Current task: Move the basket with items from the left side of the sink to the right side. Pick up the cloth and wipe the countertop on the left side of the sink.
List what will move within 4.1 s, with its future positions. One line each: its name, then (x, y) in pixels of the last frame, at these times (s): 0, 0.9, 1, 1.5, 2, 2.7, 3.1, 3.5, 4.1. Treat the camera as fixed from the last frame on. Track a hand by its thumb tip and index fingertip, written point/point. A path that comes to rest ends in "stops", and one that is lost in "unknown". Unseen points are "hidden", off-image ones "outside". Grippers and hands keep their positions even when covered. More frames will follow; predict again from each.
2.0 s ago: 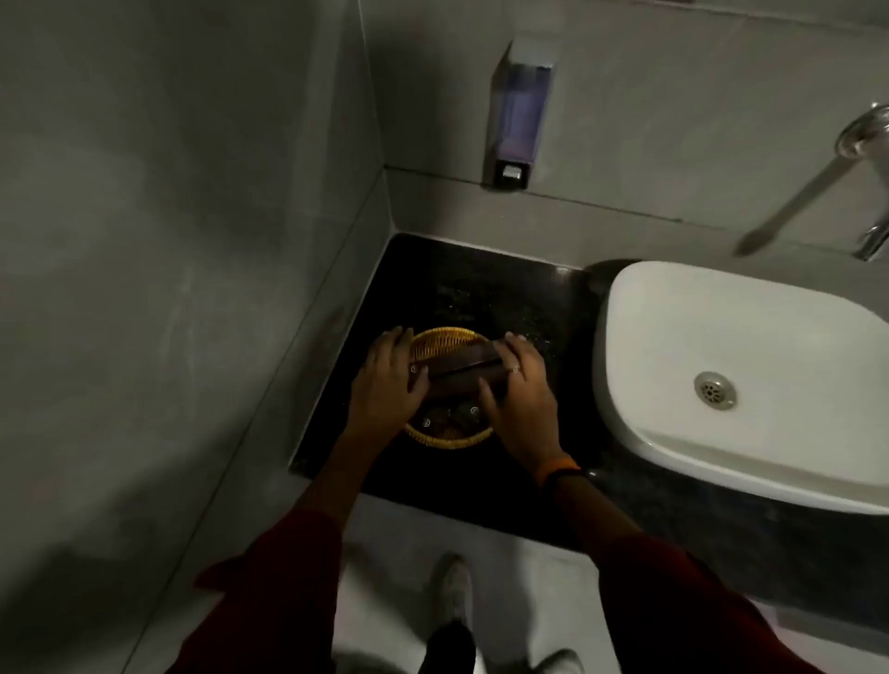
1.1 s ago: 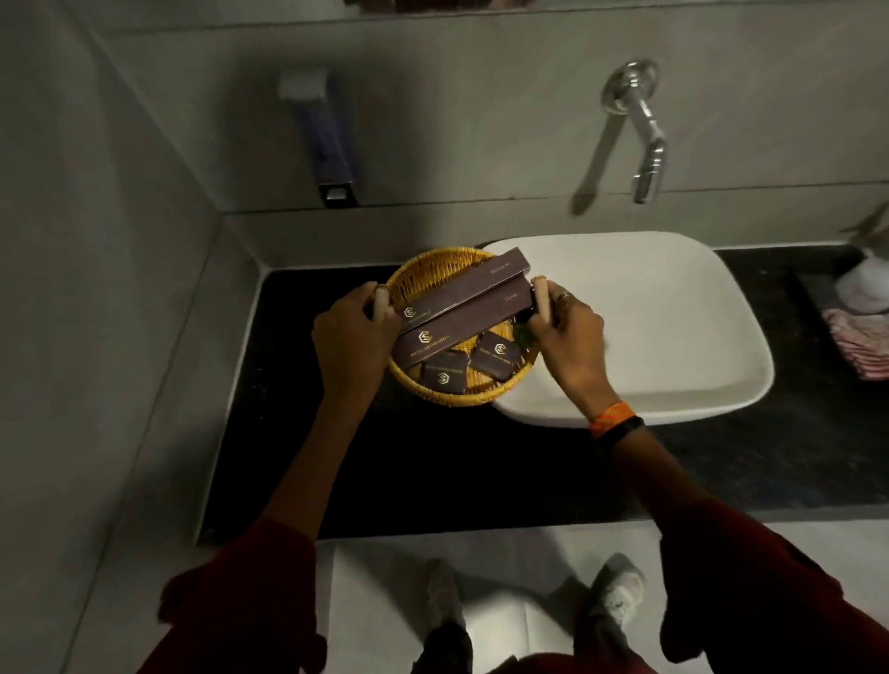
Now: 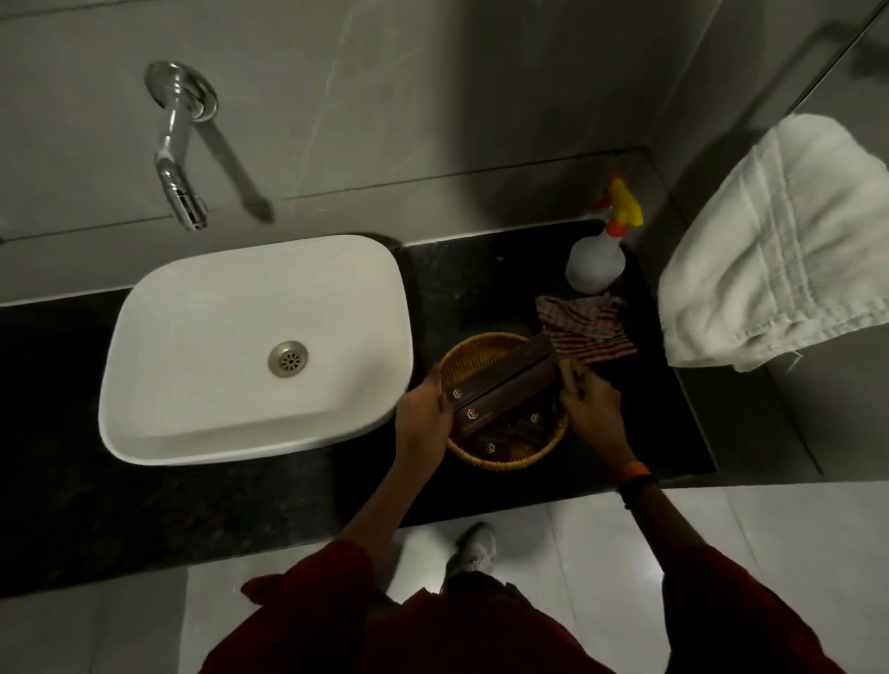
red and white checked cloth: (585, 328) (577, 330) (576, 333) (557, 304) (269, 368) (61, 536) (76, 527) (134, 487) (151, 395)
left hand: (443, 391)/(442, 363) (557, 322)/(551, 293) (553, 326)/(548, 297) (545, 289)/(535, 285) (199, 337)/(219, 330) outside (5, 544)/outside (34, 486)/(24, 460) (49, 490)/(34, 457)
right hand: (566, 394)/(556, 376) (593, 320)/(602, 306) (589, 326)/(600, 316) (570, 287)/(565, 284) (232, 363)/(259, 331) (17, 530)/(66, 493) (61, 518)/(60, 497) (79, 497)/(132, 470) (81, 412)/(136, 374)

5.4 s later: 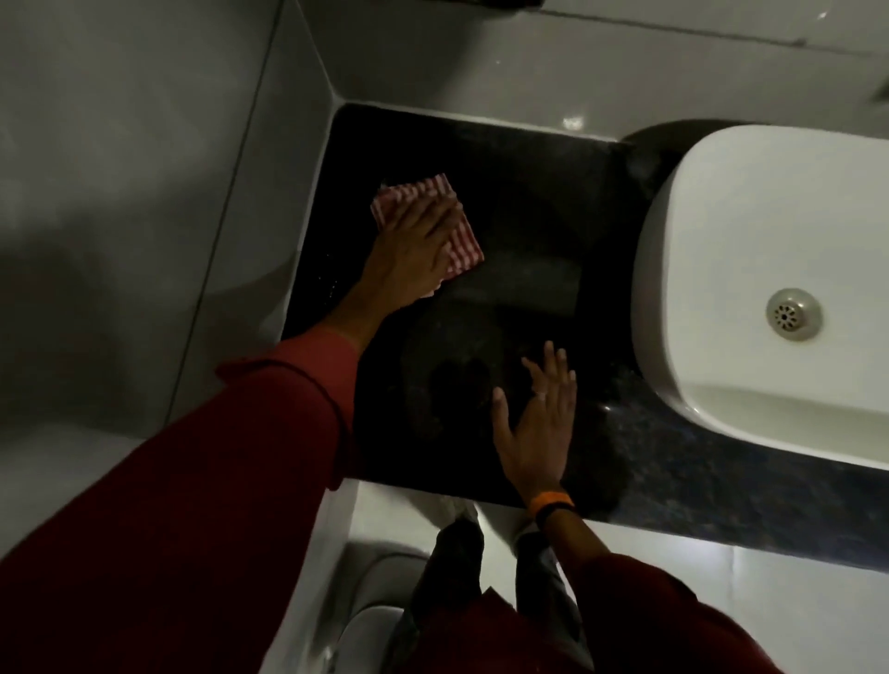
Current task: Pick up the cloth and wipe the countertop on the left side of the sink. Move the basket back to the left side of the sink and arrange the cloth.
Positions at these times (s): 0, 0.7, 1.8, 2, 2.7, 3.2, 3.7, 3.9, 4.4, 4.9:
red and white checked cloth: (428, 232) (323, 355) (393, 436) (470, 447) (553, 501) (490, 420) (461, 334) (488, 276) (496, 231) (495, 235)
left hand: (442, 253)/(453, 217) (363, 367)/(317, 336) (335, 352)/(325, 311) (375, 364)/(366, 322) (418, 375)/(408, 333) (376, 377)/(362, 336) (370, 375)/(359, 334) (368, 375)/(357, 335) (375, 378)/(357, 336) (684, 534)/(678, 471)
right hand: (501, 387)/(527, 359) (496, 394)/(518, 369) (369, 497)/(359, 452) (448, 513)/(429, 462) (500, 508)/(526, 479) (467, 471)/(448, 429) (440, 370)/(418, 341) (467, 308)/(449, 280) (469, 319)/(458, 278) (729, 534)/(748, 486)

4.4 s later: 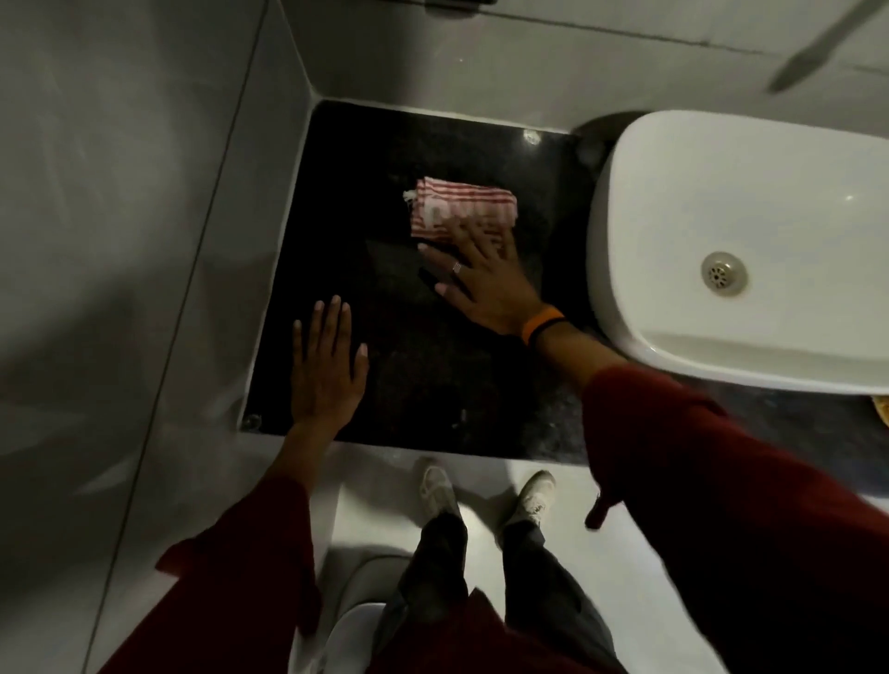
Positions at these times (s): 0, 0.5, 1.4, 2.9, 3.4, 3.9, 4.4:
round wicker basket with brown toiletry boxes: (882, 410) (882, 410) outside (453, 340) stops
red and white checked cloth: (463, 211) (461, 214) (461, 214) (461, 214) (464, 215) (604, 166) outside
left hand: (357, 345)/(339, 308) (643, 463)/(634, 409) outside (400, 333)/(368, 288) (432, 200)/(410, 188) (571, 147)/(572, 133) outside
right hand: (442, 286)/(430, 250) (683, 464)/(695, 420) outside (516, 338)/(541, 311) (491, 210)/(509, 211) (647, 158)/(653, 154) outside

